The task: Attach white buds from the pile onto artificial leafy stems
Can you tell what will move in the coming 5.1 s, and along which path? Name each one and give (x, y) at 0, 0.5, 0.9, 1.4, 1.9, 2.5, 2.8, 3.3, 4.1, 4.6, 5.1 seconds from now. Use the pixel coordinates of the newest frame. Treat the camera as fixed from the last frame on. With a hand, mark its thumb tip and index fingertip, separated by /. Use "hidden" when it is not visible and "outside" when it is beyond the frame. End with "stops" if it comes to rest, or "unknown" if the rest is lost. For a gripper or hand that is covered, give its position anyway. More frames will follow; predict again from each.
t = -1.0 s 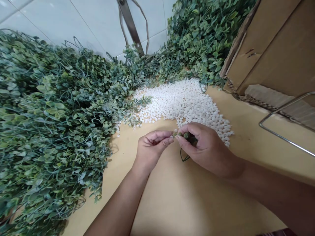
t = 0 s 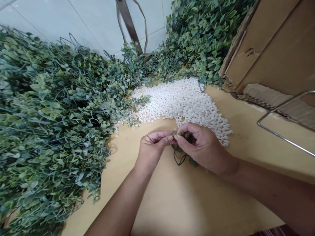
artificial leafy stem: (131, 118) (131, 118) (131, 118) (131, 118) (128, 118) (157, 109) (181, 133) (176, 131) (212, 127) (188, 145) (189, 146)
left hand: (178, 137)/(173, 134) (180, 138)/(174, 136) (179, 136)/(174, 133) (174, 132)/(175, 134) (174, 137)/(172, 147) (155, 130)/(155, 121) (171, 136)/(169, 138) (172, 137)/(169, 135) (207, 147)/(211, 148) (178, 131)/(169, 130) (181, 133)/(179, 128)

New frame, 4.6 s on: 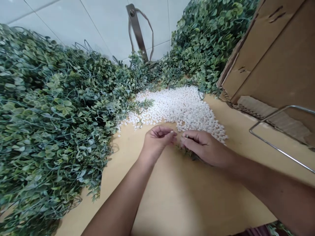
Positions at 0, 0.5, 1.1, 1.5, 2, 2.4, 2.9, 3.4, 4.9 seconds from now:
artificial leafy stem: (187, 148) (187, 149) (184, 149) (180, 149) (179, 150) (178, 150) (178, 150) (178, 145) (178, 140)
small white bud: (172, 132) (177, 133) (179, 134) (179, 133) (181, 136) (180, 135) (179, 135) (179, 135) (179, 132)
left hand: (179, 133)/(170, 133) (182, 135)/(180, 131) (184, 136)/(181, 134) (182, 134)/(177, 131) (183, 137)/(178, 133) (184, 136)/(179, 133) (187, 138)/(183, 135) (179, 148)/(175, 143) (156, 122)/(159, 120)
right hand: (180, 139)/(186, 149) (180, 137)/(184, 146) (181, 140)/(187, 148) (181, 140)/(190, 147) (183, 140)/(191, 148) (183, 139)/(188, 148) (182, 139)/(182, 147) (178, 141)/(182, 143) (178, 136)/(184, 145)

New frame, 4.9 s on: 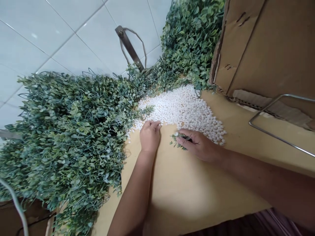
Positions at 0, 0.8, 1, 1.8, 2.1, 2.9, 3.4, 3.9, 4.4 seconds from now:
artificial leafy stem: (180, 140) (179, 150) (179, 149) (180, 149) (180, 149) (180, 150) (180, 150) (182, 141) (180, 145)
small white bud: (176, 134) (174, 144) (175, 143) (176, 145) (176, 144) (177, 145) (177, 145) (182, 136) (180, 140)
small white bud: hidden (167, 149) (167, 148) (168, 150) (168, 150) hidden hidden (173, 138) (170, 144)
left hand: (158, 126)/(160, 123) (170, 150)/(166, 148) (171, 148)/(167, 143) (174, 151)/(170, 148) (172, 150)/(170, 147) (174, 150)/(172, 150) (176, 149)/(174, 149) (182, 151)/(180, 148) (169, 146)/(169, 144)
right hand: (175, 138)/(182, 145) (174, 147)/(184, 154) (173, 147)/(181, 155) (174, 148)/(181, 155) (174, 148)/(181, 154) (175, 150)/(179, 154) (174, 149)/(178, 154) (174, 140)/(175, 139) (172, 145)/(174, 145)

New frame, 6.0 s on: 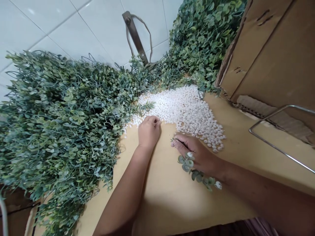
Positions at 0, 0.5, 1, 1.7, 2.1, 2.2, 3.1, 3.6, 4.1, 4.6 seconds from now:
artificial leafy stem: (146, 107) (146, 107) (146, 107) (146, 107) (146, 107) (146, 107) (146, 107) (146, 107) (146, 107) (141, 111)
small white bud: (219, 185) (220, 182) (218, 183) (218, 185) (219, 184) (219, 184) (217, 175) hidden hidden hidden
small white bud: (190, 155) (189, 152) (189, 150) (188, 149) (189, 148) (189, 148) (185, 148) hidden hidden hidden
small white bud: hidden (162, 119) (168, 142) (167, 143) (168, 143) (168, 143) (170, 138) hidden hidden hidden
left hand: (158, 123)/(160, 122) (162, 121)/(163, 123) (171, 142)/(169, 140) (172, 144)/(169, 141) (172, 144)/(169, 141) (173, 145)/(170, 142) (170, 141)/(171, 138) (171, 144)/(171, 142) (175, 145)/(175, 145) (174, 144)/(177, 145)
right hand: (172, 141)/(182, 151) (173, 141)/(180, 151) (172, 143)/(179, 153) (173, 148)/(177, 154) (173, 148)/(177, 154) (172, 148)/(175, 154) (170, 142)/(177, 150) unknown

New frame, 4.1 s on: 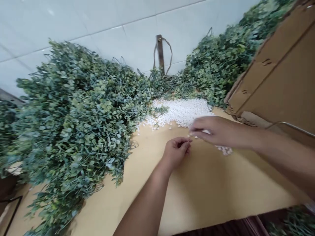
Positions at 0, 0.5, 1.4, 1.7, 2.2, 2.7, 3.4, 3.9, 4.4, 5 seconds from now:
artificial leafy stem: (160, 111) (155, 113) (196, 140) (194, 139) (197, 146) (197, 148) stops
left hand: (192, 143)/(192, 143) (191, 142)/(193, 144) (196, 142)/(189, 145) (198, 141)/(189, 144) (196, 142)/(189, 140) (192, 139)/(188, 139) (189, 141)/(187, 138) (187, 138)/(183, 137) (188, 139)/(186, 137) (190, 139)/(186, 137)

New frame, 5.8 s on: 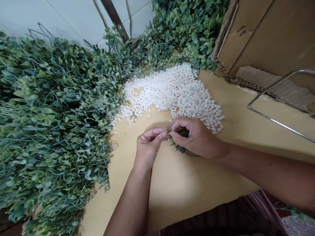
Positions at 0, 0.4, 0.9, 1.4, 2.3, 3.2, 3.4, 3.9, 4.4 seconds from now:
artificial leafy stem: (179, 141) (180, 143) (177, 131) (177, 131) (180, 134) (173, 142) (175, 139) (176, 140) (176, 144)
small white bud: hidden hidden (172, 120) (184, 127) (175, 128) hidden hidden hidden hidden
left hand: (170, 133)/(167, 129) (173, 134)/(169, 132) (174, 133)/(169, 124) (167, 129)/(161, 125) (172, 133)/(176, 134) (166, 131)/(167, 135) (160, 125)/(160, 124) (155, 122)/(154, 121) (165, 133)/(163, 131)
right hand: (172, 133)/(174, 137) (172, 134)/(173, 138) (172, 123)/(173, 124) (183, 120)/(186, 128) (177, 122)/(179, 128) (169, 135)/(171, 143) (171, 131)/(179, 142) (172, 131)/(185, 140) (170, 134)/(177, 144)

